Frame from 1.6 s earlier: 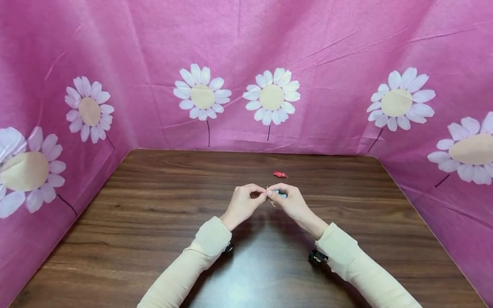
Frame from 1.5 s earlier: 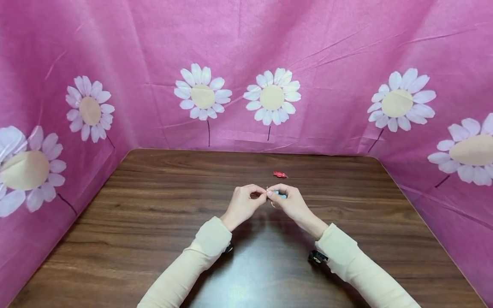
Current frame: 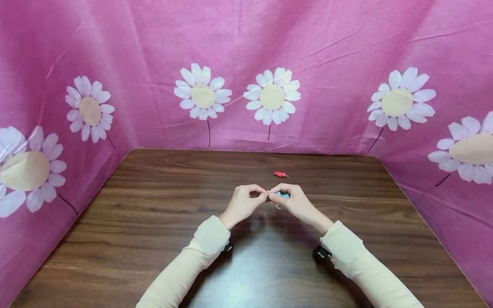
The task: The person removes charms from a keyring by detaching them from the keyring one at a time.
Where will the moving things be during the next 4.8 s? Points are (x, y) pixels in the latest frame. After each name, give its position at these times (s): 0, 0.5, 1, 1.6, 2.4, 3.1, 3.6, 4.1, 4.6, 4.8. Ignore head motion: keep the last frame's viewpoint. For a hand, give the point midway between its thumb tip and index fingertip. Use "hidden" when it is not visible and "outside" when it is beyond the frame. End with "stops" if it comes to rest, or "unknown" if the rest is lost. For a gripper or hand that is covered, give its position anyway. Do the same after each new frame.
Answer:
left hand: (272, 196) (272, 197) (271, 194) (271, 193) (266, 186) (267, 184) (265, 184) (270, 189) stops
right hand: (274, 198) (274, 205) (276, 200) (275, 198) (274, 189) (275, 189) (273, 190) (275, 188) (274, 191) (273, 191)

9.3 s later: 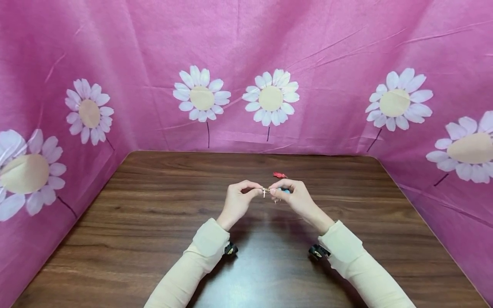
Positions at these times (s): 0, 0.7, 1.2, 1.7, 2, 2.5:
blue charm with gold clasp: (283, 192) (287, 192) (293, 192) (297, 186) (290, 182) (284, 182)
metal keyring with key: (263, 192) (255, 184) (243, 181) (246, 191) stops
left hand: (268, 190) (256, 180) (247, 178) (251, 188) (256, 187) (253, 185)
right hand: (275, 191) (281, 191) (291, 193) (297, 187) (290, 183) (285, 184)

